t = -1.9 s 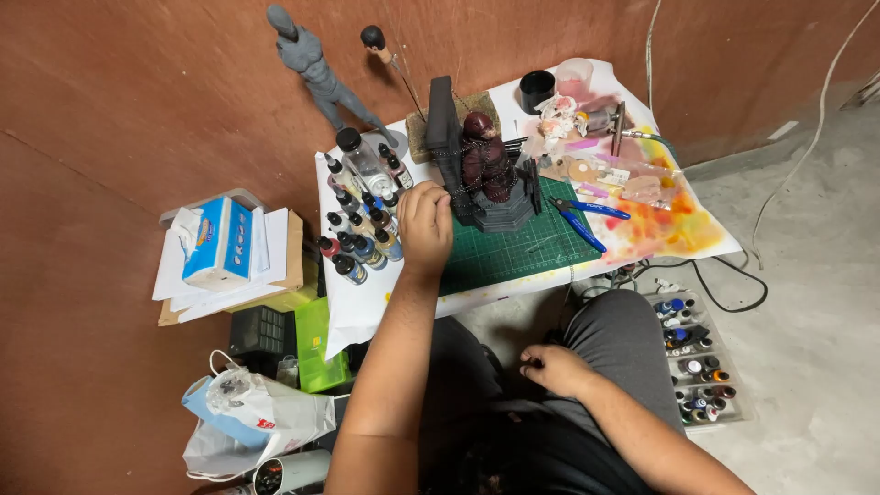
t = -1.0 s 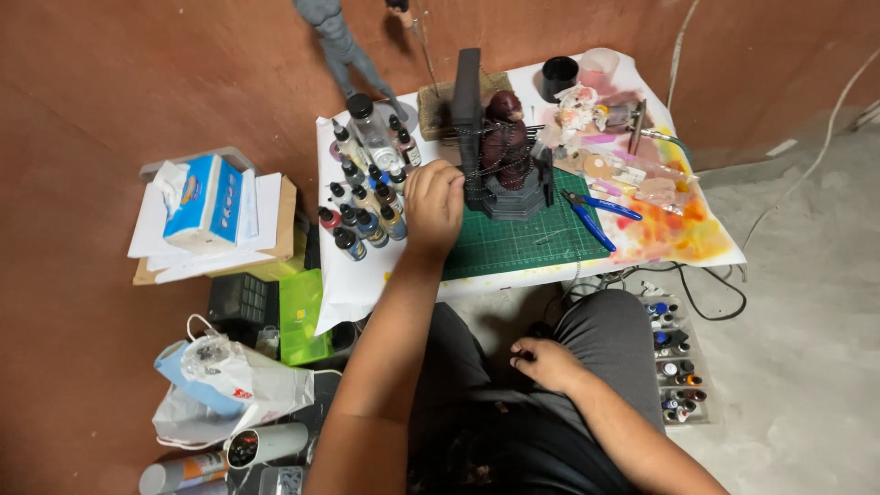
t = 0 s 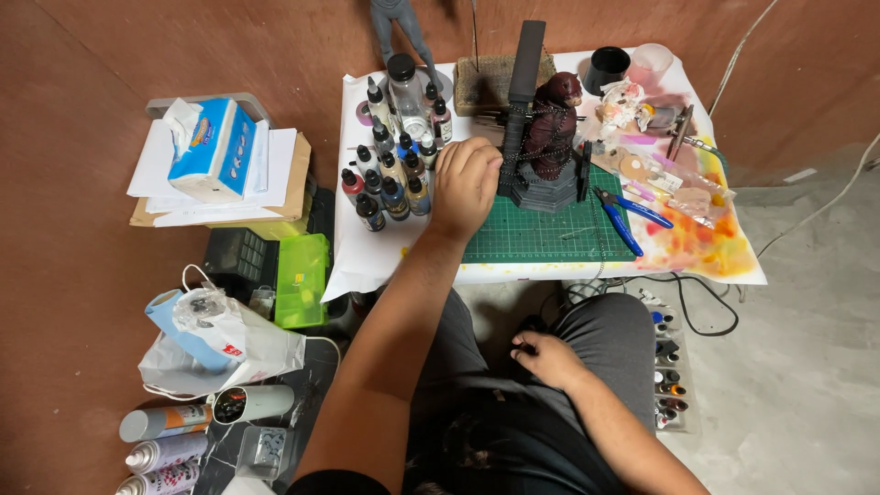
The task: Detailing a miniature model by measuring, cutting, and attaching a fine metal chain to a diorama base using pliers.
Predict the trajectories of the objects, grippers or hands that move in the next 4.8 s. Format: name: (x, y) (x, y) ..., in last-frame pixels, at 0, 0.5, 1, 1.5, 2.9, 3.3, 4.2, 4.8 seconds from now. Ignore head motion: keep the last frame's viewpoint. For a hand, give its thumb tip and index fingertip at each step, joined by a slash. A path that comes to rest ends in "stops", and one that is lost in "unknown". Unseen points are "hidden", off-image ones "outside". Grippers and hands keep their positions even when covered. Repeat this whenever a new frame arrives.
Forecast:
blue-handled cutting pliers: (626, 216) (626, 216) (626, 216) (626, 216) (631, 201) (517, 248) (468, 235) (469, 235)
right hand: (515, 353)/(515, 341) (515, 353)/(516, 341) (516, 354)/(516, 342) (515, 355)/(515, 343) (635, 219)/(644, 195) (519, 258)/(521, 232) (464, 239)/(488, 240) (464, 239)/(485, 238)

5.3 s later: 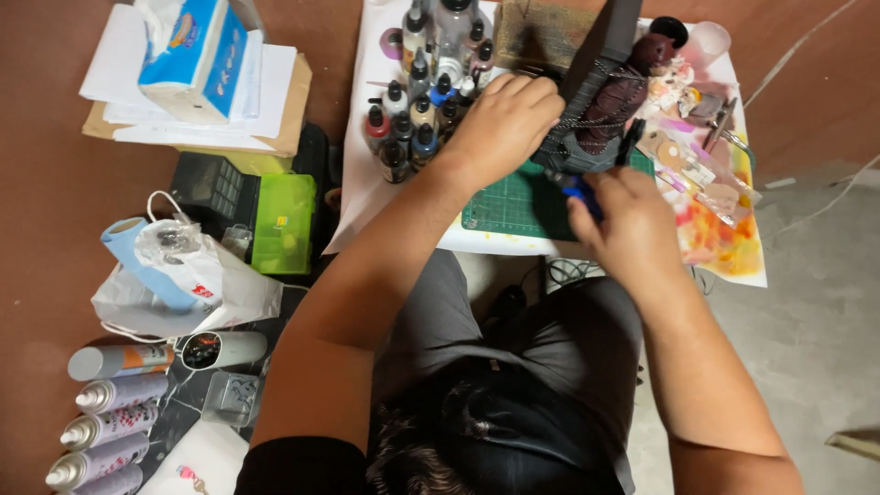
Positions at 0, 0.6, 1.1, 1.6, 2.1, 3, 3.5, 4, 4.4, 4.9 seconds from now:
blue-handled cutting pliers: (579, 193) (616, 155) (620, 157) (614, 149) (616, 153) (612, 157) (594, 148) (596, 149) (604, 159) (681, 162)
fine metal chain: (580, 127) (579, 122) (581, 124) (579, 123) (580, 125) (576, 127) (574, 123) (576, 127) (576, 129) (586, 148)
red figure on gray diorama base: (605, 94) (605, 94) (605, 94) (605, 94) (605, 94) (605, 94) (605, 94) (605, 94) (605, 94) (611, 120)
left hand: (553, 118)/(549, 119) (552, 119)/(548, 122) (551, 124)/(551, 127) (551, 123)/(550, 126) (552, 125)/(550, 128) (549, 124)/(546, 127) (548, 123)/(547, 124) (551, 130)/(545, 127) (550, 130)/(549, 124) (557, 152)/(556, 149)
right hand: (573, 203)/(586, 177) (610, 166)/(627, 143) (613, 169)/(630, 148) (610, 160)/(633, 138) (610, 163)/(628, 141) (605, 166)/(623, 143) (592, 159)/(615, 144) (596, 157)/(619, 145) (603, 167)/(615, 144) (683, 174)/(678, 150)

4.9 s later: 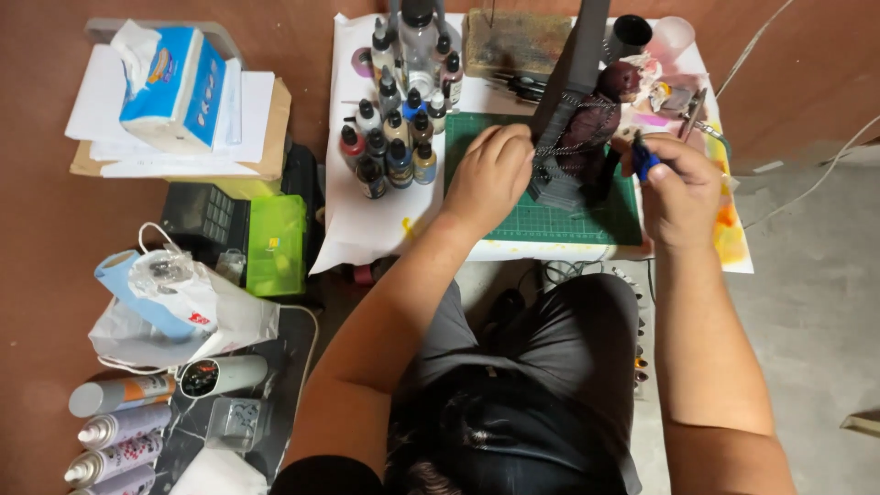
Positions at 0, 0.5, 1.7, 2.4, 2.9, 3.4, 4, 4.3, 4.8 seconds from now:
blue-handled cutting pliers: (643, 158) (658, 135) (650, 132) (645, 132) (632, 132) (631, 135) (634, 129) stops
fine metal chain: (555, 150) (570, 162) (571, 160) (579, 157) (598, 155) (594, 155) (592, 152) (591, 153) (580, 153)
left hand: (528, 156)/(526, 153) (547, 170)/(541, 169) (551, 167)/(546, 168) (555, 167)/(549, 174) (567, 161)/(564, 166) (568, 164)/(566, 165) (567, 160)/(557, 163) (564, 151)/(546, 161) (560, 162)/(544, 164)
right hand: (650, 169)/(645, 145) (675, 142)/(655, 127) (664, 138)/(647, 123) (660, 138)/(642, 122) (647, 138)/(631, 118) stops

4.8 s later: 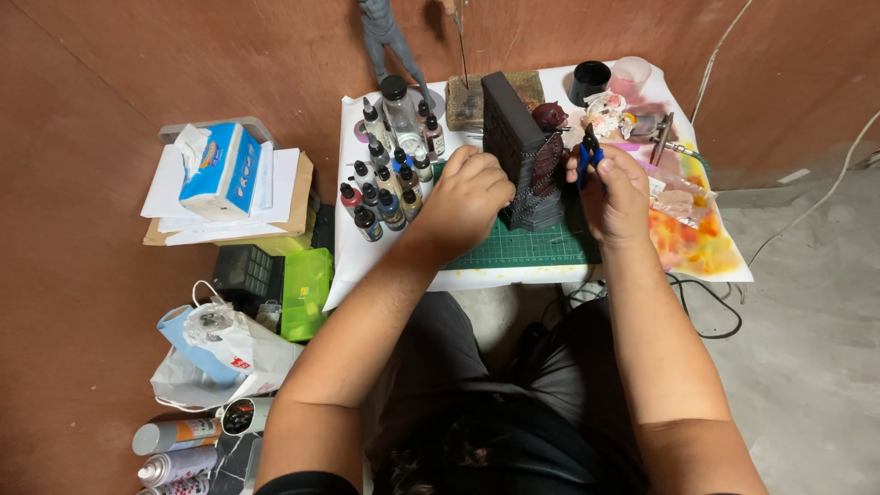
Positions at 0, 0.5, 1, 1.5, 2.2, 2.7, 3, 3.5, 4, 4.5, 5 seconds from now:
blue-handled cutting pliers: (590, 154) (590, 155) (602, 206) (559, 209) (555, 211) (556, 219) stops
right hand: (602, 163)/(585, 152) (602, 165)/(585, 152) (582, 215)/(586, 189) (557, 215)/(570, 196) (556, 218)/(568, 194) (553, 226)/(573, 205) (554, 227)/(574, 208) (545, 226)/(563, 203) stops

